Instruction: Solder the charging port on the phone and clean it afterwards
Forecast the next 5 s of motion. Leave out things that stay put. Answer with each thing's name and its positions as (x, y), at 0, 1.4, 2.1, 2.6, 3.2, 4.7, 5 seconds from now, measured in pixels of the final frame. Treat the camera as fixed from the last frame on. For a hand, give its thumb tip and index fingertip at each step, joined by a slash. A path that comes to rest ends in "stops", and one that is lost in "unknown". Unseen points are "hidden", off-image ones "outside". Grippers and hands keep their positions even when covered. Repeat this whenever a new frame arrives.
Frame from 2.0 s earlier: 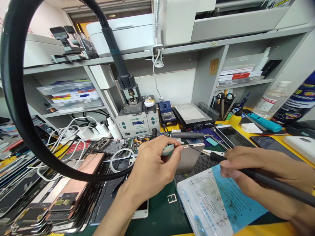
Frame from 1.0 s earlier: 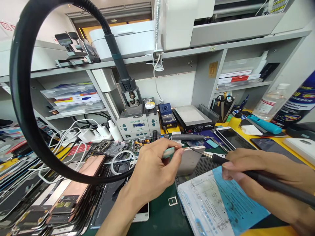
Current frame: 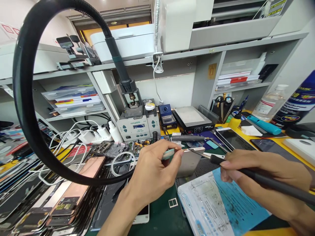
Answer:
gold smartphone: (188, 164) (190, 164) (190, 164) (191, 164) (193, 166) (190, 172) (189, 172)
black soldering iron: (253, 176) (261, 176) (261, 179) (267, 170) (240, 135) (186, 118) (186, 116)
right hand: (228, 168)/(223, 169) (231, 170)/(227, 168) (230, 171)/(225, 171) (235, 162)/(232, 159) (223, 128)/(218, 130) (170, 119)/(169, 120) (196, 140)/(187, 142)

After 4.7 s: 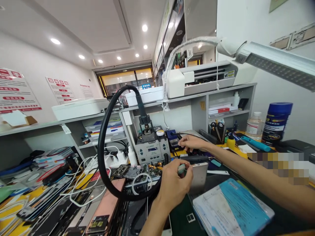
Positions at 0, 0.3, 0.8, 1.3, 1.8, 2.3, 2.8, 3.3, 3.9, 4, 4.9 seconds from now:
gold smartphone: (198, 178) (198, 178) (197, 175) (197, 171) (211, 186) (211, 192) (213, 197) (215, 198) (214, 187) (209, 179) (207, 159)
green desoldering wick spool: (182, 170) (181, 169) (178, 166) (178, 163) (175, 158) (173, 158) (171, 159) (171, 159) (172, 161) (173, 162) (182, 178)
left hand: (190, 168)/(192, 168) (190, 167)/(191, 167) (189, 164)/(188, 162) (187, 160)/(184, 159) (185, 156)/(181, 159) (181, 156)/(178, 158) (181, 157)/(178, 160) (181, 158)/(179, 160) (181, 156)/(180, 159) (181, 155)/(180, 159) (202, 178)/(192, 177)
right hand: (177, 142)/(177, 143) (199, 156)/(194, 159) (200, 174)/(201, 177) (200, 167)/(199, 170) (209, 174)/(204, 178) (209, 178)/(204, 184) (208, 180)/(203, 184) (211, 179)/(209, 185) (213, 177)/(203, 179) (212, 172)/(201, 174) (219, 163)/(208, 160)

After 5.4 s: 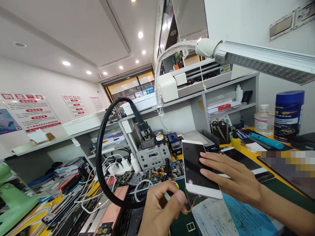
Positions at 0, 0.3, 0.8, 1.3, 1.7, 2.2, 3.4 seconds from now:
gold smartphone: (199, 169) (199, 172) (191, 172) (189, 178) (193, 184) (193, 186) (192, 180)
black soldering iron: (188, 142) (188, 142) (188, 142) (188, 142) (188, 142) (186, 142) (218, 147)
green desoldering wick spool: (171, 193) (174, 193) (170, 188) (169, 177) (173, 180) (177, 182) (177, 181)
left hand: (185, 190)/(186, 206) (188, 183)/(187, 203) (176, 166)/(174, 185) (183, 178)/(178, 176) (187, 179)/(185, 182) (188, 177)/(188, 183) (187, 176)/(186, 179)
right hand: (215, 177)/(200, 173) (216, 182)/(201, 177) (204, 174)/(191, 172) (192, 177)/(195, 184) (196, 175)/(199, 178) (171, 140)/(171, 138) (211, 145)/(211, 149)

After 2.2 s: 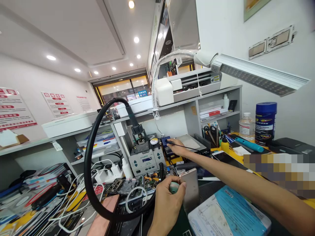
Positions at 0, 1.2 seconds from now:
gold smartphone: (190, 190) (189, 184)
black soldering iron: (181, 146) (212, 150)
right hand: (166, 144)/(166, 141) (206, 148)/(206, 152)

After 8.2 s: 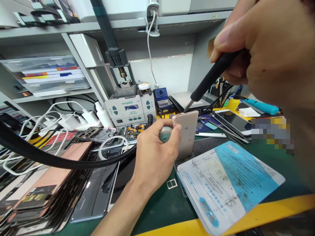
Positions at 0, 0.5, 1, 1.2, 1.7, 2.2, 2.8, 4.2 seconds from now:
black soldering iron: hidden hidden (227, 60) (254, 53) (259, 102) (253, 107) (252, 110) (254, 111)

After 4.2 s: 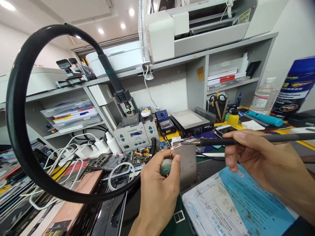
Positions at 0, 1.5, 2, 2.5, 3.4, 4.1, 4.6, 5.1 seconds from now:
black soldering iron: (237, 141) (239, 142) (239, 141) (240, 140) (242, 141) (242, 138) (240, 134) (230, 130)
green desoldering wick spool: (166, 167) (166, 167) (166, 168) (166, 167) (167, 167) (166, 168) (164, 164) (164, 158)
right hand: (234, 136)/(226, 138) (235, 135)/(228, 137) (238, 136)/(229, 137) (237, 133)/(227, 135) (236, 134)/(227, 136) (239, 132)/(230, 135) (236, 127)/(234, 131) (239, 126)/(229, 126)

